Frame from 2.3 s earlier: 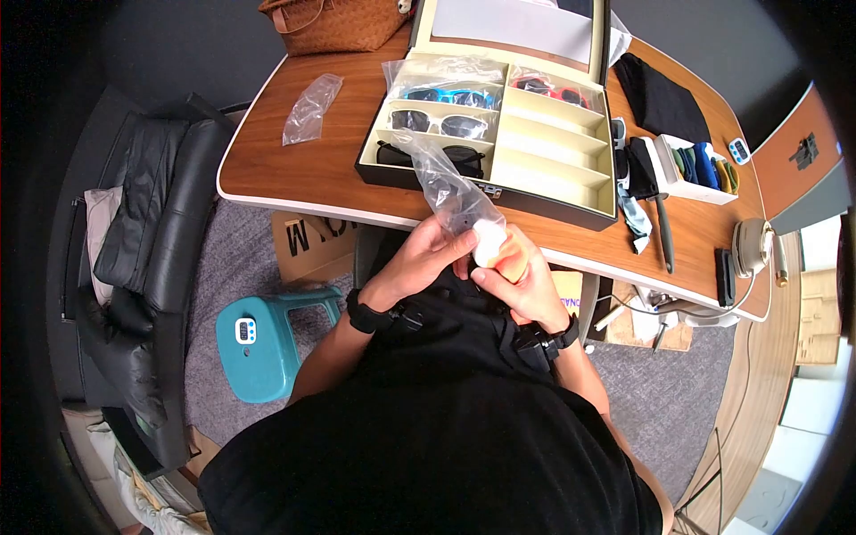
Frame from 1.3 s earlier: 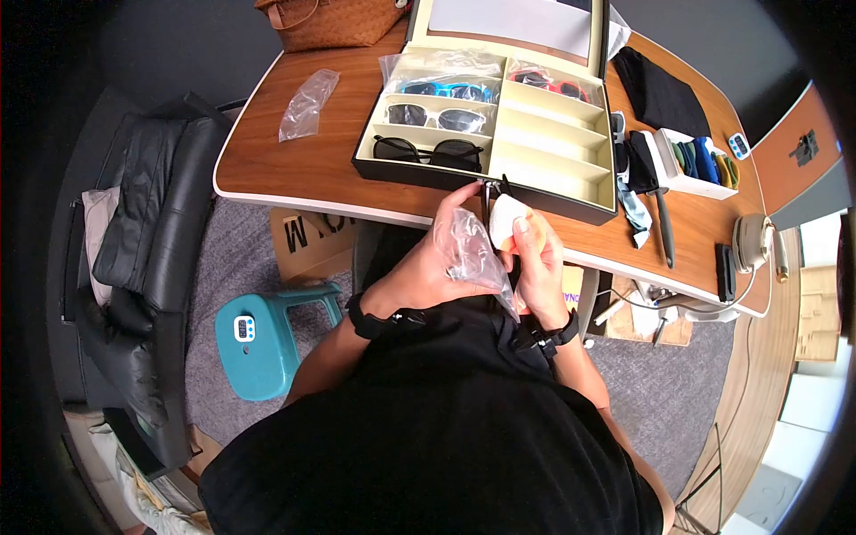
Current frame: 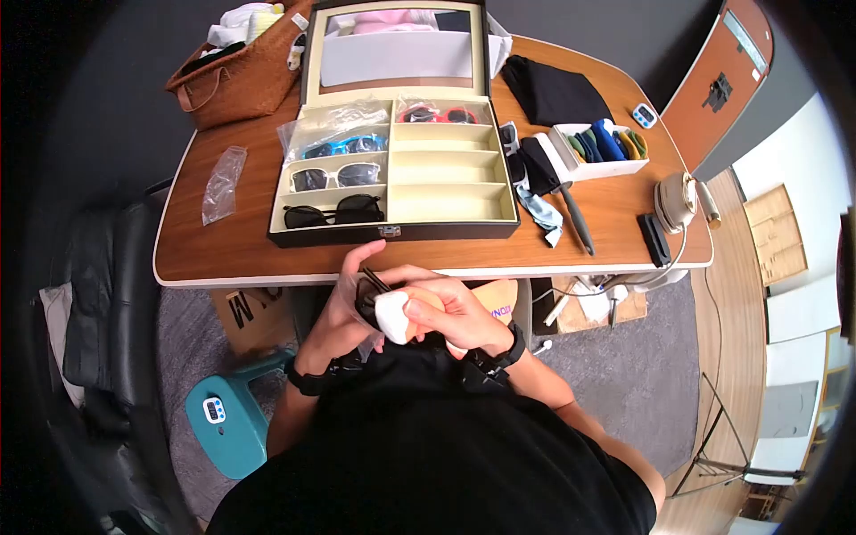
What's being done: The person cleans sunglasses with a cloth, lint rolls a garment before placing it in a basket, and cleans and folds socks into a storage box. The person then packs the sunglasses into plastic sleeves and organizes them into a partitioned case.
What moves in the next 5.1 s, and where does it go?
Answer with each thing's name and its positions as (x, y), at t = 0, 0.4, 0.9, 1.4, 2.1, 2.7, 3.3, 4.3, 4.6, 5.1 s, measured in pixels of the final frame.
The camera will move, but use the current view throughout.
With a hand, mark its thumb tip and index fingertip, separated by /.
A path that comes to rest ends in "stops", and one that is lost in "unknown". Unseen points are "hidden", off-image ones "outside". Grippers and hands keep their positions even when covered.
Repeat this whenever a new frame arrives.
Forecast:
orange and white cleaning cloth: (405, 313) (379, 321) (437, 264) (429, 279) (425, 283) (412, 238) (646, 167) (328, 282) (520, 175) (367, 256)
black sunglasses: (372, 293) (352, 332) (404, 275) (396, 291) (390, 286) (379, 264) (353, 262) (282, 235) (376, 265) (329, 248)
clear plastic sleeve: (350, 297) (365, 290) (382, 282) (381, 262) (382, 260) (518, 213) (643, 177) (623, 218) stops
left hand: (392, 318)/(378, 240) (393, 311)/(376, 243) (363, 307)/(354, 254) (351, 512)/(345, 507) (354, 442)/(339, 445) (411, 287)/(381, 207) (357, 241)/(362, 218) (250, 236)/(308, 199) (331, 227)/(409, 221) (282, 226)/(351, 193)
right hand: (405, 306)/(378, 292) (379, 321)/(357, 315) (436, 266)/(411, 250) (425, 282)/(404, 266) (422, 285)/(402, 266) (410, 242)/(414, 219) (648, 160)/(640, 156) (361, 304)/(356, 271) (539, 196)/(476, 121) (377, 258)/(353, 214)

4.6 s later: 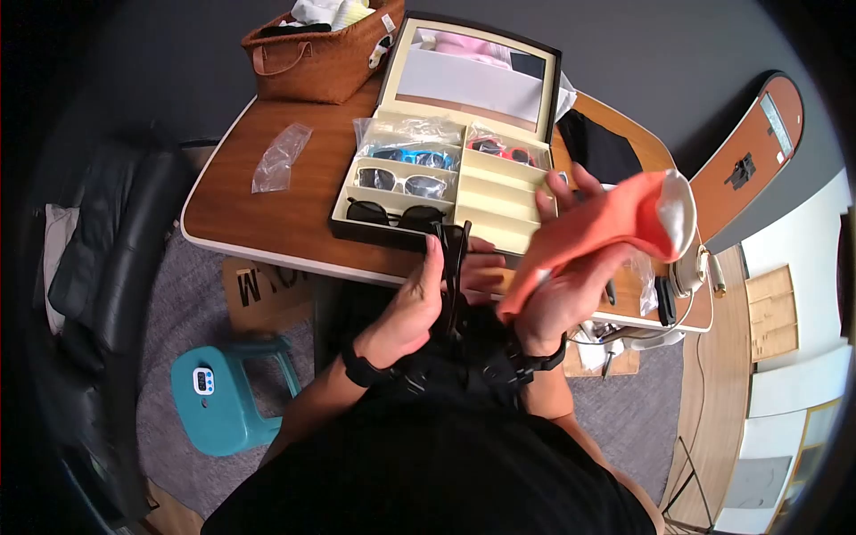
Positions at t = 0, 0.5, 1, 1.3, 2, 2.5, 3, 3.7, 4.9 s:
orange and white cleaning cloth: (609, 227) (443, 264) (494, 276) (475, 297) (449, 285) (510, 275) (506, 276) (508, 277) (480, 295)
black sunglasses: (452, 274) (408, 240) (414, 242) (401, 238) (339, 226) (290, 203) (322, 184) (335, 168) (402, 155)
left hand: (424, 229)/(486, 242) (373, 215)/(439, 203) (388, 243)/(400, 211) (445, 262)/(436, 207) (392, 217)/(384, 195) (308, 202)/(284, 178) (325, 200)/(298, 179) (314, 196)/(304, 171) (444, 261)/(449, 254)
right hand: (624, 247)/(579, 175) (450, 268)/(440, 222) (440, 265)/(446, 245) (432, 289)/(433, 252) (461, 267)/(470, 237) (524, 246)/(525, 232) (523, 250)/(524, 233) (515, 250)/(517, 234) (493, 280)/(488, 252)

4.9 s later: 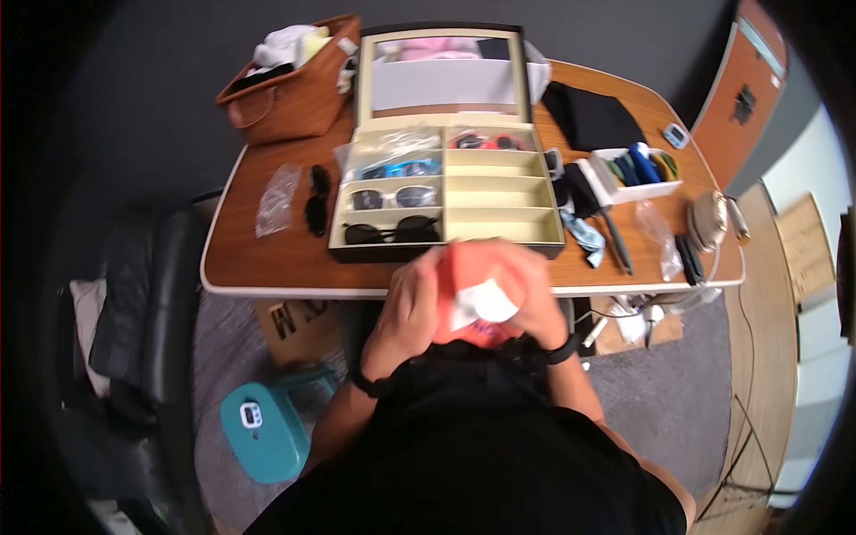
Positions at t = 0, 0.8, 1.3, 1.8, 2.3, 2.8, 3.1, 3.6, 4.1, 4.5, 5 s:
orange and white cleaning cloth: (475, 294) (493, 286) (493, 286) (493, 286) (492, 286) (491, 286) (491, 284) (477, 297) stops
round black sunglasses: (392, 231) (389, 224) (280, 198) (310, 195) (300, 205) stops
white sunglasses in a plastic sleeve: (393, 198) (393, 198) (393, 198) (393, 198) (393, 198) (399, 198) (419, 196) (450, 256) (450, 253) (431, 261) (437, 258)
left hand: (433, 268)/(439, 260) (371, 220)/(364, 216) (276, 196)/(271, 207) (325, 198)/(310, 192) (401, 199)/(400, 186) (384, 196)/(383, 190) (395, 194)/(395, 199) (439, 250)/(448, 250) (458, 260)/(457, 248) (430, 245)/(441, 236) (446, 269)/(445, 250)
right hand: (483, 277)/(472, 250) (513, 246)/(512, 257) (509, 252)/(514, 260) (506, 255)/(516, 262) (505, 255)/(516, 261) (504, 256)/(517, 262) (506, 248)/(498, 234) (457, 281)/(461, 264) (454, 286)/(453, 267) (464, 265)/(456, 249) (473, 258)/(459, 245)

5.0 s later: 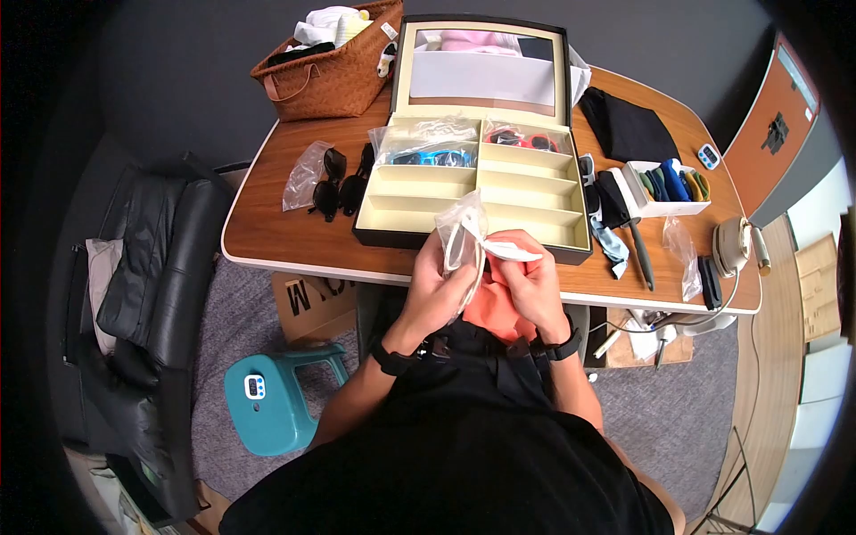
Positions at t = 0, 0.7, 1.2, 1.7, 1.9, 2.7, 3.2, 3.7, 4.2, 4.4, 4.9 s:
left hand: (471, 262)/(472, 243) (482, 266)/(479, 236) stops

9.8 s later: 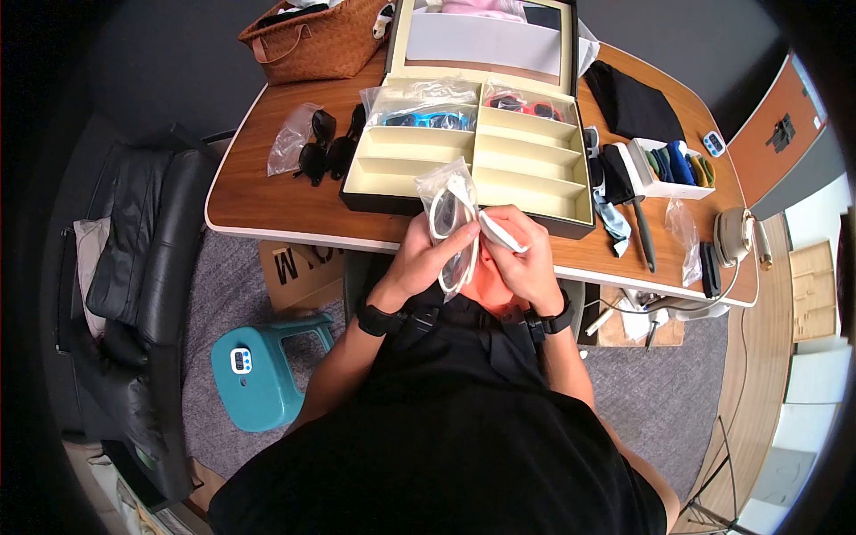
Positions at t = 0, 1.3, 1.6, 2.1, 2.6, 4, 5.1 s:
left hand: (473, 228)/(477, 221) (459, 222)/(459, 221) stops

